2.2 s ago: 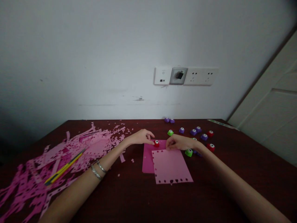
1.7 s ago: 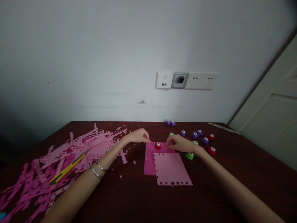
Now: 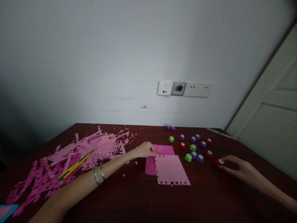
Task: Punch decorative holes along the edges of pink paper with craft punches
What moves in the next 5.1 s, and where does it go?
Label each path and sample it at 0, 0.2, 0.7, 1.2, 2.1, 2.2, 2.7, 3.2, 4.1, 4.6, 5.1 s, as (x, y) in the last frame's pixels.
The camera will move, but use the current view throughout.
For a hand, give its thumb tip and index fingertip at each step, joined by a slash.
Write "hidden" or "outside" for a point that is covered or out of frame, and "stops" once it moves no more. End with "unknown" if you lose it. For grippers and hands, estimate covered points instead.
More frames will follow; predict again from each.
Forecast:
light pink paper with punched edges: (171, 170) (171, 169) (166, 164) (162, 161) stops
purple craft punch: (173, 128) (173, 128) (173, 128) (173, 128) (173, 127) (173, 127) (173, 125) (163, 139) (160, 145) stops
left hand: (158, 155)/(154, 157) (157, 157)/(154, 158) (153, 151)/(152, 152) (154, 140)/(152, 140) (159, 133)/(160, 135) (160, 134)/(160, 135) (164, 129)/(162, 132) (160, 141)/(162, 136) (156, 148)/(153, 146) (153, 152)/(151, 151) (150, 149)/(148, 150)
right hand: (220, 166)/(219, 164) (220, 167)/(218, 164) (228, 164)/(223, 158) (189, 134)/(187, 134) (172, 129)/(176, 130) (172, 129)/(176, 130) (173, 125)/(176, 128) (166, 141)/(164, 140) (167, 146)/(166, 146) (169, 151)/(168, 150) (169, 149)/(167, 151)

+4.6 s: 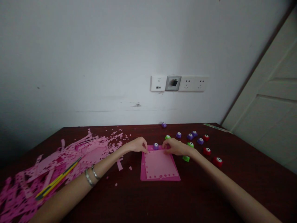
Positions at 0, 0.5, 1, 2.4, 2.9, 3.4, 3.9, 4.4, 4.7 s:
light pink paper with punched edges: (159, 164) (158, 163) (157, 163) (156, 158) stops
left hand: (149, 154)/(147, 153) (146, 151)/(144, 152) (146, 151)/(144, 152) (145, 147)/(144, 149) (146, 143)/(144, 145) (158, 135)/(151, 141) (160, 144)/(152, 147) stops
right hand: (165, 151)/(164, 151) (166, 149)/(164, 152) (166, 149)/(164, 151) (165, 145)/(164, 148) (165, 142)/(164, 144) (154, 142)/(162, 147) (155, 147)/(161, 150) (158, 146)/(161, 148) (158, 145)/(162, 149)

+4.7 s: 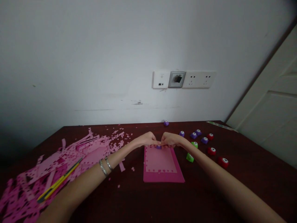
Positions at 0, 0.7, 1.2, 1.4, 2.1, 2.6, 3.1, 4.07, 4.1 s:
purple craft punch: (159, 147) (158, 146) (160, 143) (168, 138) (226, 151) stops
left hand: (163, 144)/(155, 147) (160, 170)/(161, 160) (163, 177)/(161, 165) (163, 177)/(161, 164) (154, 132)/(155, 133) (158, 126)/(159, 126) (157, 126)/(159, 126) (160, 125)/(161, 123) (161, 126)/(162, 124)
right hand: (161, 145)/(164, 149) (162, 148)/(160, 143) (162, 145)/(161, 142) (169, 141)/(169, 138) (228, 155)/(227, 152) (202, 134)/(201, 134) (166, 125)/(169, 124) (167, 129)/(165, 128) (167, 130)/(165, 129)

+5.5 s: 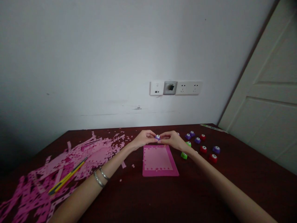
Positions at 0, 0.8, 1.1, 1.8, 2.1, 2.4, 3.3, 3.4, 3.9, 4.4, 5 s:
purple craft punch: (158, 138) (158, 144) stops
left hand: (158, 141)/(157, 138) (159, 175)/(159, 159) (161, 177)/(160, 160) (149, 158)/(146, 152) (147, 154)/(145, 154) (147, 151)/(145, 153) (145, 148)/(144, 150) (145, 148)/(144, 150) (145, 147)/(144, 149) (148, 136)/(146, 140) (156, 138)/(153, 146)
right hand: (159, 143)/(157, 139) (160, 146)/(158, 144) (160, 147)/(157, 145) (165, 151)/(164, 151) (165, 151)/(165, 152) (165, 150)/(166, 152) (164, 147)/(167, 150) (164, 147)/(166, 150) (164, 146)/(165, 149) (159, 139)/(167, 146) (154, 140)/(164, 149)

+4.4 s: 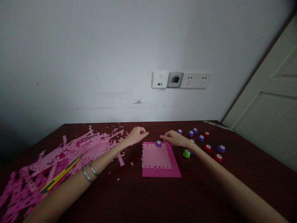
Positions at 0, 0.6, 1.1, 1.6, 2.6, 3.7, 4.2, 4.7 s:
purple craft punch: (158, 143) (158, 143) (159, 144) (158, 144) (159, 144) (169, 135) (199, 140) (200, 140)
left hand: (149, 133)/(146, 137) (157, 135)/(153, 144) (161, 137)/(155, 144) (163, 143)/(155, 144) (165, 163)/(160, 156) (166, 173)/(161, 157) stops
right hand: (160, 136)/(168, 144) (154, 137)/(165, 147) (156, 141)/(165, 149) (156, 143)/(164, 148) (161, 142)/(162, 142) (169, 137)/(169, 134) (197, 141)/(201, 144) (197, 145)/(202, 148)

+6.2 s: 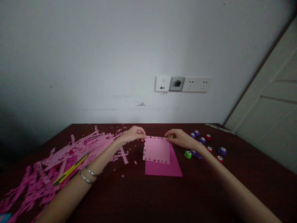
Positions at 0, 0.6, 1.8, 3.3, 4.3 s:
light pink paper with punched edges: (157, 149) (159, 133) (160, 140) (163, 155) (163, 155)
left hand: (147, 137)/(146, 137) (154, 135)/(155, 137) (162, 153)/(162, 154) (162, 142)/(162, 144) (163, 143)/(162, 145)
right hand: (167, 138)/(165, 138) (165, 129)/(165, 128) (165, 142)/(164, 138) (164, 140)/(164, 145) (165, 144)/(163, 147)

